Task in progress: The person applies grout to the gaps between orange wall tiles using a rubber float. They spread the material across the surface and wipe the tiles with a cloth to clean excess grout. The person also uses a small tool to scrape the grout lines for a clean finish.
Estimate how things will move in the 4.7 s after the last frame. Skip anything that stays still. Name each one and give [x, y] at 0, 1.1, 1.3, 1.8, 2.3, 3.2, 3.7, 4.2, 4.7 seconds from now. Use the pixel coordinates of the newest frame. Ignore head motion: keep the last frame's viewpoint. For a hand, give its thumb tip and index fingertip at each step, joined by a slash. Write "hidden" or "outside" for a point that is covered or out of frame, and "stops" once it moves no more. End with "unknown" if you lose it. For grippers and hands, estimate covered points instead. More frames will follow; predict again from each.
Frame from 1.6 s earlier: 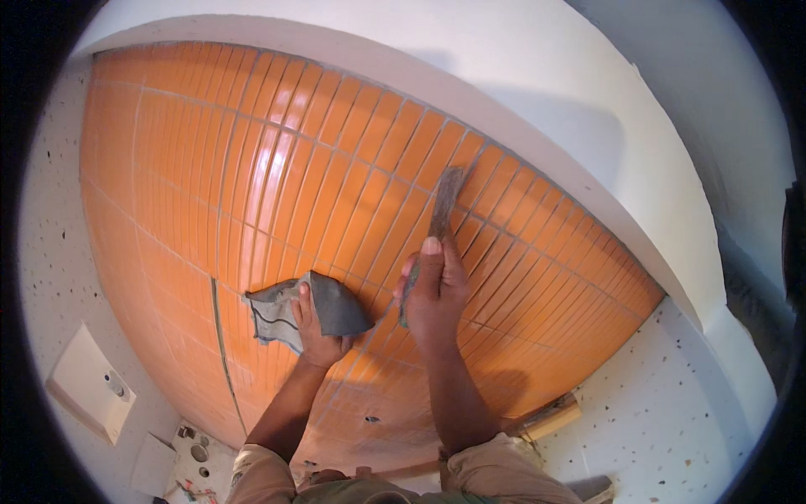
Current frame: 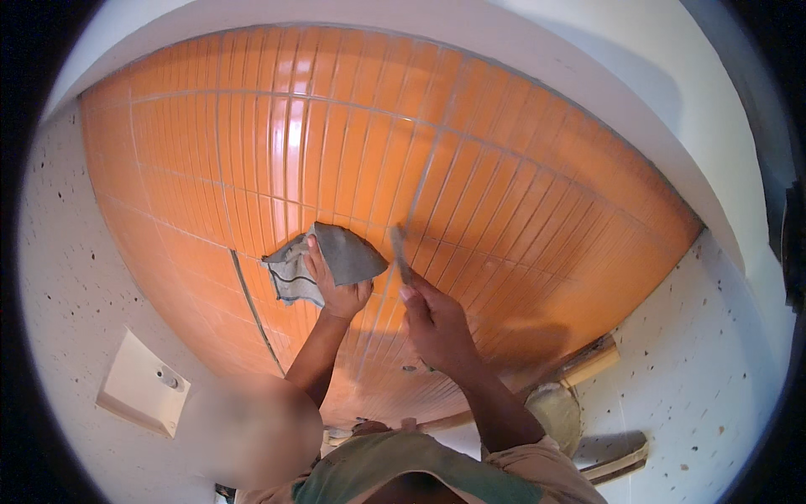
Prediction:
gray striped cloth: [324, 263] [258, 207] [259, 211] [258, 205] [259, 204] [256, 202] [256, 198] [259, 204] [252, 201]
green-handled metal scraper: [407, 277] [503, 233] [499, 210] [450, 318] [427, 341] [414, 323] [410, 328] [408, 333] [423, 359]
left hand: [363, 266]/[347, 240] [276, 199]/[269, 193] [273, 196]/[269, 201] [266, 188]/[262, 193] [268, 183]/[263, 189] [265, 179]/[262, 185] [270, 177]/[265, 187] [268, 178]/[267, 191] [260, 178]/[254, 181]
right hand: [411, 286]/[411, 257] [504, 247]/[504, 220] [496, 225]/[501, 195] [447, 338]/[453, 306] [424, 360]/[432, 331] [410, 344]/[420, 312] [406, 348]/[414, 321] [403, 349]/[411, 324] [418, 367]/[425, 346]

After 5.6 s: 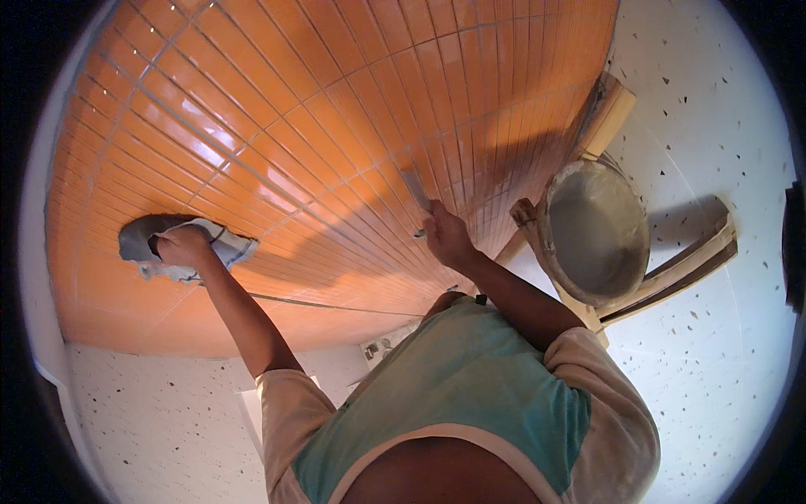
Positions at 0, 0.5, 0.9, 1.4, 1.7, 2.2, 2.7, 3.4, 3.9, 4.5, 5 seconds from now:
gray striped cloth: [179, 244] [177, 250] [177, 249] [353, 221] [326, 178] [273, 56] [406, 193] [449, 197] [452, 238] [559, 232] [582, 225]
green-handled metal scraper: [423, 204] [420, 210] [414, 211] [457, 204] [512, 210] [571, 180] [605, 202] [585, 234] [428, 222] [477, 246] [498, 247]
left hand: [156, 228]/[172, 234] [160, 235]/[168, 239] [156, 235]/[163, 231] [391, 217]/[379, 196] [364, 164]/[301, 153] [315, 43]/[246, 7] [433, 191]/[450, 166] [479, 203]/[487, 191] [426, 202]/[444, 206] [486, 241]/[504, 200] [532, 238]/[520, 219]
right hand: [424, 218]/[424, 209] [421, 223]/[423, 213] [416, 223]/[418, 206] [446, 216]/[449, 199] [502, 222]/[498, 205] [556, 201]/[555, 188] [597, 213]/[590, 198] [576, 235]/[571, 223] [474, 240]/[485, 189] [578, 212]/[569, 191] [597, 211]/[602, 212]

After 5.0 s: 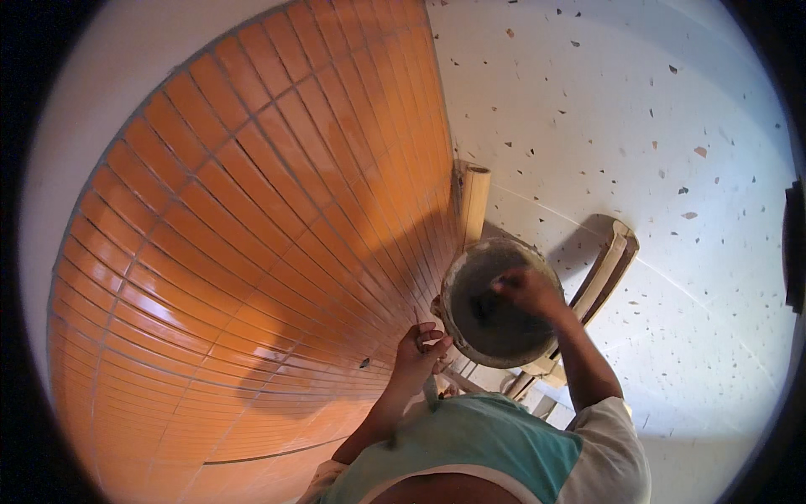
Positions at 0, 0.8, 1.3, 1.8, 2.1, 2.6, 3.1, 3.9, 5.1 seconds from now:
gray striped cloth: [489, 304] [487, 311] [485, 298] [501, 273] [490, 310] [501, 306] [505, 301] [498, 296] [226, 99]
green-handled metal scraper: [424, 359] [433, 341] [430, 339] [426, 339] [425, 340] [428, 334] [425, 317] [419, 329] [316, 433]
left hand: [448, 341]/[434, 327] [458, 333]/[446, 321] [456, 334]/[444, 324] [450, 331]/[439, 323] [449, 334]/[437, 326] [454, 328]/[441, 312] [450, 322]/[436, 309] [439, 318]/[427, 312] [312, 412]/[304, 409]
right hand: [496, 288]/[503, 281] [483, 318]/[486, 305] [481, 305]/[478, 291] [499, 278]/[501, 282] [486, 316]/[488, 304] [490, 304]/[489, 287] [489, 283]/[495, 290] [494, 293]/[495, 277] [218, 142]/[221, 93]

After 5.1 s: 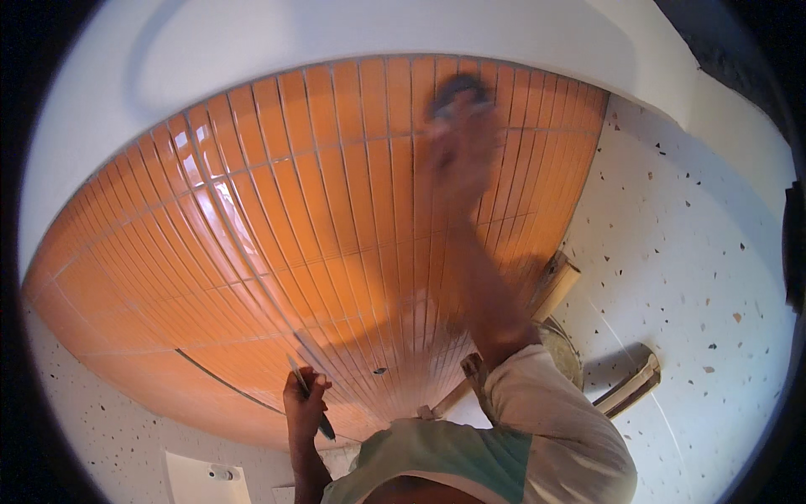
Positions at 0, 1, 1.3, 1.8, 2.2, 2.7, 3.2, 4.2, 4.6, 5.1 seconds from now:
gray striped cloth: [458, 101] [289, 179] [396, 214] [445, 265] [521, 247] [550, 226] [545, 247] [535, 255] [528, 264] [423, 190]
green-handled metal scraper: [310, 397] [241, 388] [242, 347] [233, 293] [237, 276] [232, 278] [234, 274] [232, 279] [229, 280] [324, 290]
left hand: [322, 378]/[313, 371] [232, 353]/[229, 353] [234, 319]/[235, 310] [207, 272]/[222, 245] [198, 259]/[222, 229] [198, 261]/[219, 230] [197, 258]/[222, 227] [203, 262]/[215, 227] [198, 260]/[213, 233] [312, 270]/[335, 255]
right hand: [433, 124]/[456, 93] [309, 206]/[288, 181] [420, 223]/[400, 204] [422, 280]/[458, 259] [508, 244]/[529, 237] [547, 221]/[553, 213] [537, 242]/[548, 242] [529, 247]/[529, 245] [532, 258]/[539, 260] [388, 221]/[377, 189]

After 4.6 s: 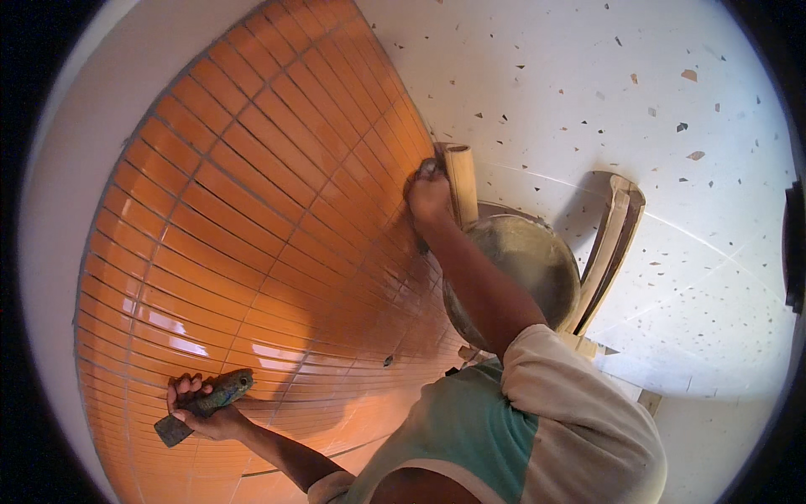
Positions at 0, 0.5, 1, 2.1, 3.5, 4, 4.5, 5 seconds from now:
gray striped cloth: [426, 174] [234, 231] [199, 200] [275, 363] [208, 466] [148, 494] [133, 467] [127, 446]
green-handled metal scraper: [204, 404] [242, 369] [480, 314] hidden hidden hidden hidden hidden
left hand: [175, 412]/[170, 384] [217, 366]/[233, 333] [508, 272]/[503, 273] [281, 397]/[275, 387] [216, 439]/[215, 439] [127, 470]/[134, 461] [125, 438]/[127, 437] [114, 420]/[107, 419]
right hand: [423, 167]/[435, 161] [235, 278]/[201, 270] [206, 225]/[188, 218] [277, 370]/[261, 372] [257, 333]/[254, 326] [263, 330]/[261, 325] [267, 335]/[261, 331] [266, 338]/[263, 331]

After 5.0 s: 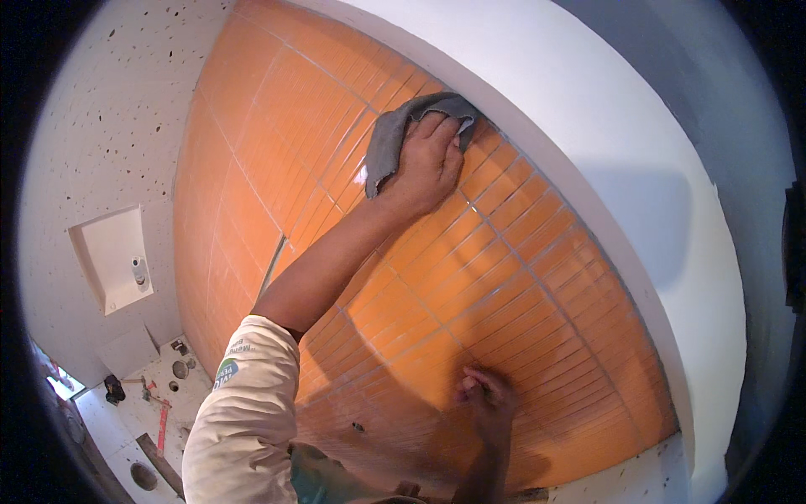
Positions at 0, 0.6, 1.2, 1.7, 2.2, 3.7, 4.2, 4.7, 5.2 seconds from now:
gray striped cloth: [416, 129] [421, 152] [389, 103] [381, 194] [325, 306] [350, 325] [334, 388] [333, 349] [377, 370]
left hand: [459, 146]/[462, 132] [451, 173]/[453, 167] [422, 130]/[428, 120] [423, 225]/[429, 210] [346, 317]/[347, 306] [363, 336]/[357, 331] [358, 406]/[360, 397] [372, 390]/[370, 384] [394, 406]/[400, 400]
right hand: [468, 382]/[468, 373] [466, 382]/[466, 373] [464, 386]/[462, 378] [464, 388]/[465, 378] [473, 382]/[473, 373] [473, 385]/[473, 375] [472, 388]/[471, 377] [475, 391]/[473, 383] [482, 394]/[480, 386]

